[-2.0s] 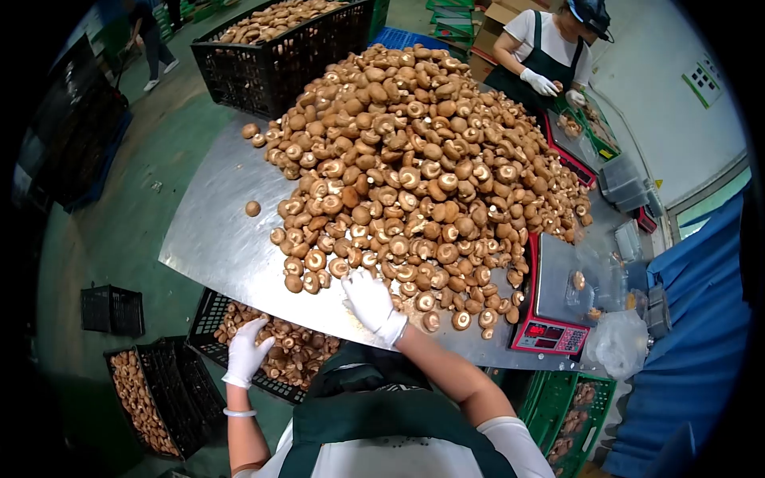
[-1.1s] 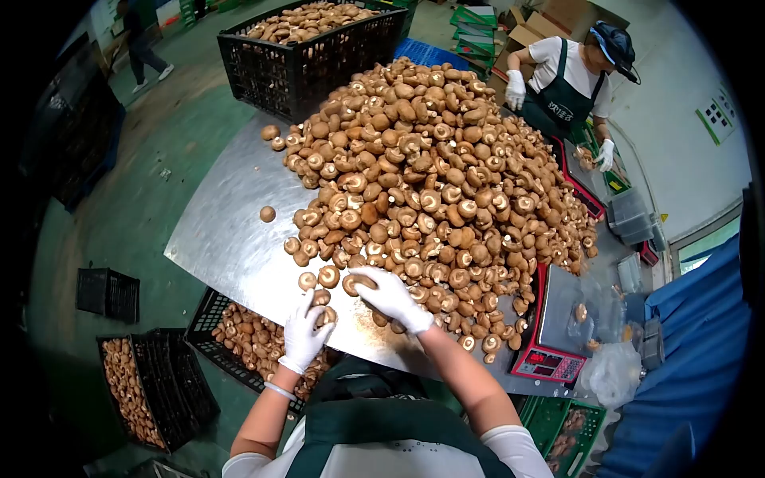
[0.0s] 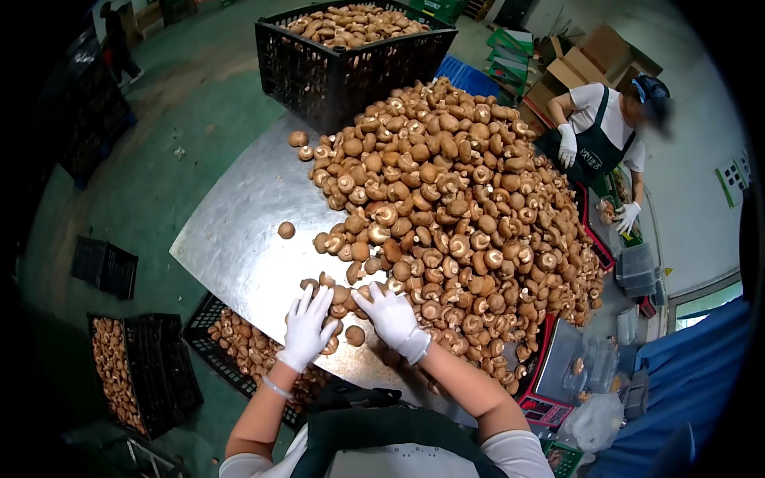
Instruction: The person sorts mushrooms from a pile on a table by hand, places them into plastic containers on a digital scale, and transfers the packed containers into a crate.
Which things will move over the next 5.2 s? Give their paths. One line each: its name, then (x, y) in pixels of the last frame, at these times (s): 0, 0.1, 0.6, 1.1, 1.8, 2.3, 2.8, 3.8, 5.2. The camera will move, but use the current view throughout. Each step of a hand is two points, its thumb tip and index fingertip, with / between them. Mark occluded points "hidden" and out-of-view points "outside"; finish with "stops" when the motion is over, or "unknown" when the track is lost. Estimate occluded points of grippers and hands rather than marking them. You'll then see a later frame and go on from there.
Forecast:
handful of brown mushrooms: hidden hidden hidden (350, 295) (389, 326) (461, 349) (579, 369) (580, 383) (580, 383)
left hand: (334, 323)/(331, 293) (327, 336)/(328, 307) (289, 316)/(279, 297) (275, 322)/(262, 301) (324, 316)/(332, 310) (361, 343)/(364, 327) (345, 380)/(350, 369) (251, 298)/(235, 283) (366, 359)/(360, 326)
right hand: (377, 308)/(356, 292) (377, 322)/(355, 308) (396, 303)/(392, 289) (346, 303)/(350, 289) (397, 307)/(373, 308) (469, 344)/(464, 317) (576, 369)/(589, 367) (347, 345)/(340, 300) (420, 371)/(438, 342)

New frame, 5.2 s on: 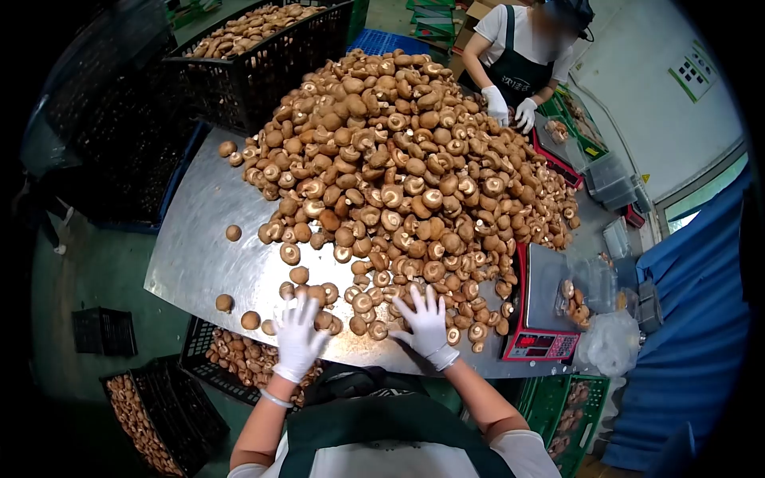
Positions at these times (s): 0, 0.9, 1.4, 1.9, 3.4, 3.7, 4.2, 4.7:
handful of brown mushrooms: hidden hidden hidden hidden (363, 297) (388, 311) (392, 315) (379, 300)
left hand: (330, 332)/(314, 301) (286, 362)/(281, 352) (283, 255)/(261, 231) (300, 289)/(297, 274) (288, 281)/(275, 258) (274, 295)/(259, 271) (221, 316)/(215, 305) (257, 219)/(242, 204)
right hand: (390, 332)/(399, 297) (314, 331)/(301, 316) (335, 225)/(331, 209) (309, 278)/(308, 261) (367, 294)/(360, 275) (396, 295)/(381, 284) (406, 292)/(380, 291) (389, 281)/(367, 278)

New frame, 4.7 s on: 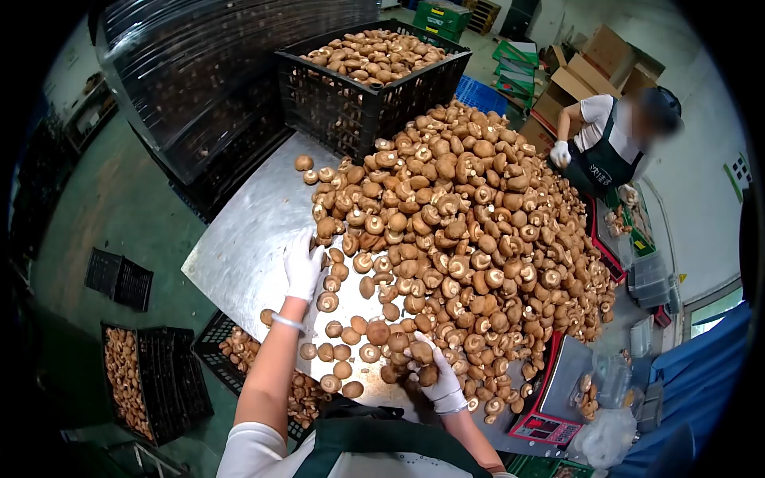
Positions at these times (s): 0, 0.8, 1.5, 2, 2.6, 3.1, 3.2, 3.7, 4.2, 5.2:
handful of brown mushrooms: (422, 362) (412, 363) (385, 303) (381, 290) (476, 359) (602, 413) (608, 413) (610, 405) (614, 399) hidden
round brown mushroom: hidden (289, 325) (315, 301) (308, 318) (422, 355) (562, 395) (583, 396) (612, 404) hidden hidden
left hand: (323, 248)/(311, 230) (281, 328)/(290, 312) (306, 301)/(321, 298) (293, 314)/(307, 308) (410, 349)/(424, 337) (566, 397)/(567, 377) (586, 399)/(589, 381) (609, 413)/(620, 399) (609, 398)/(611, 386) (563, 383)/(559, 369)
right hand: (438, 348)/(416, 338) (427, 356)/(411, 338) (371, 307)/(380, 279) (382, 276)/(380, 264) (510, 348)/(470, 328) (617, 415)/(610, 397) (622, 415)/(615, 396) (627, 402)/(612, 389) (628, 397)/(609, 387) (637, 396)/(633, 386)

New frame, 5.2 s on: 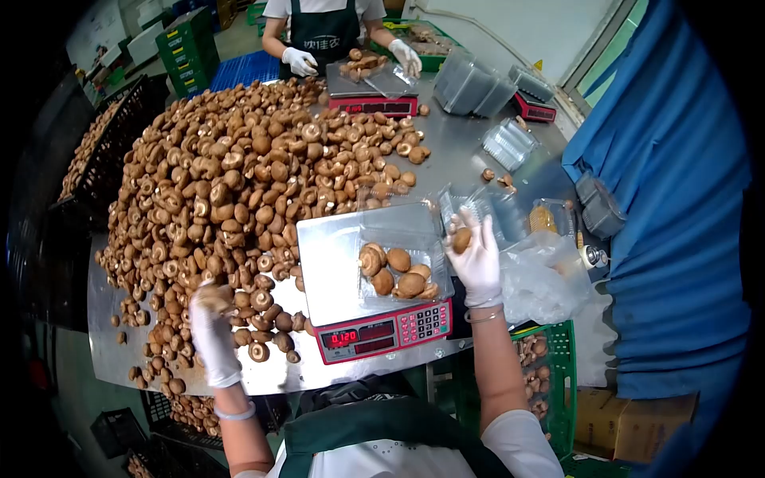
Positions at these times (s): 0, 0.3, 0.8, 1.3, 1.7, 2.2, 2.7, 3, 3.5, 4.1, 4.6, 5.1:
round brown mushroom: hidden hidden hidden hidden hidden (179, 346) (195, 343) (194, 334) (243, 323) (339, 283) hidden hidden
brown mushroom with pale stem: hidden hidden hidden hidden hidden (233, 324) (231, 296) (238, 308) (278, 321) (426, 256) stops
left hand: (205, 299)/(216, 283) (164, 422)/(165, 409) (260, 359)/(267, 344) (138, 398)/(133, 394) (150, 349)/(143, 340) (190, 360)/(177, 338) (180, 339)/(196, 333) (178, 330)/(198, 326) (227, 316)/(245, 312) (347, 292)/(337, 268) (345, 316)/(337, 294) (211, 305)/(198, 296)
right hand: (487, 220)/(462, 211) (470, 240)/(454, 230) (276, 378)/(258, 354) (244, 363)/(243, 351) (209, 322)/(213, 317) (214, 340)/(214, 317) (213, 302)/(223, 292) (218, 306)/(219, 300) (277, 315)/(262, 304) (463, 252)/(463, 243) (494, 280)/(486, 274) (454, 265)/(447, 259)

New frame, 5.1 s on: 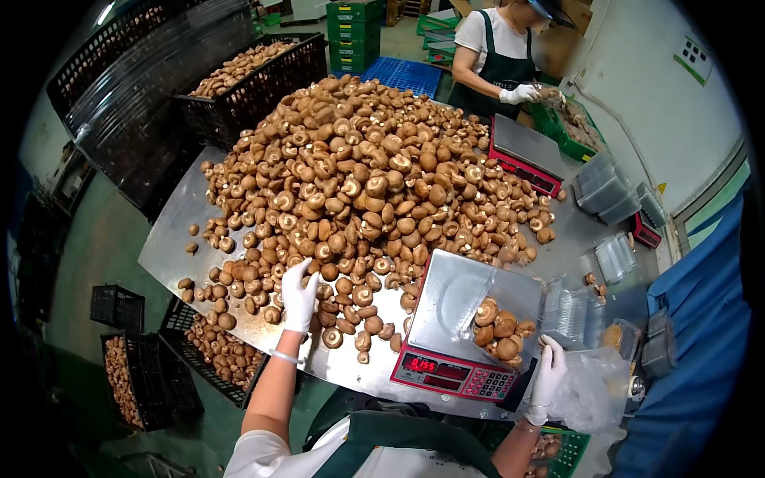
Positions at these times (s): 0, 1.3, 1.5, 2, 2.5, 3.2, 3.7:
clear plastic clamshell container: (502, 325) (502, 325) (502, 325) (502, 325) (503, 324) (505, 324) (541, 461)
pair of brown mushrooms: (311, 266) (316, 260) (374, 286) (500, 318) (507, 317) hidden hidden
left hand: (317, 276)/(308, 262) (305, 240)/(323, 251) (367, 263)/(387, 275) (513, 327)/(524, 308) (452, 322)/(454, 324) (462, 340)/(461, 336) (547, 385)/(542, 397)
right hand: (547, 347)/(543, 339) (524, 390)/(524, 382) (532, 377)/(532, 369) (558, 391)/(560, 383) (554, 312)/(556, 301) (534, 366)/(528, 367) outside

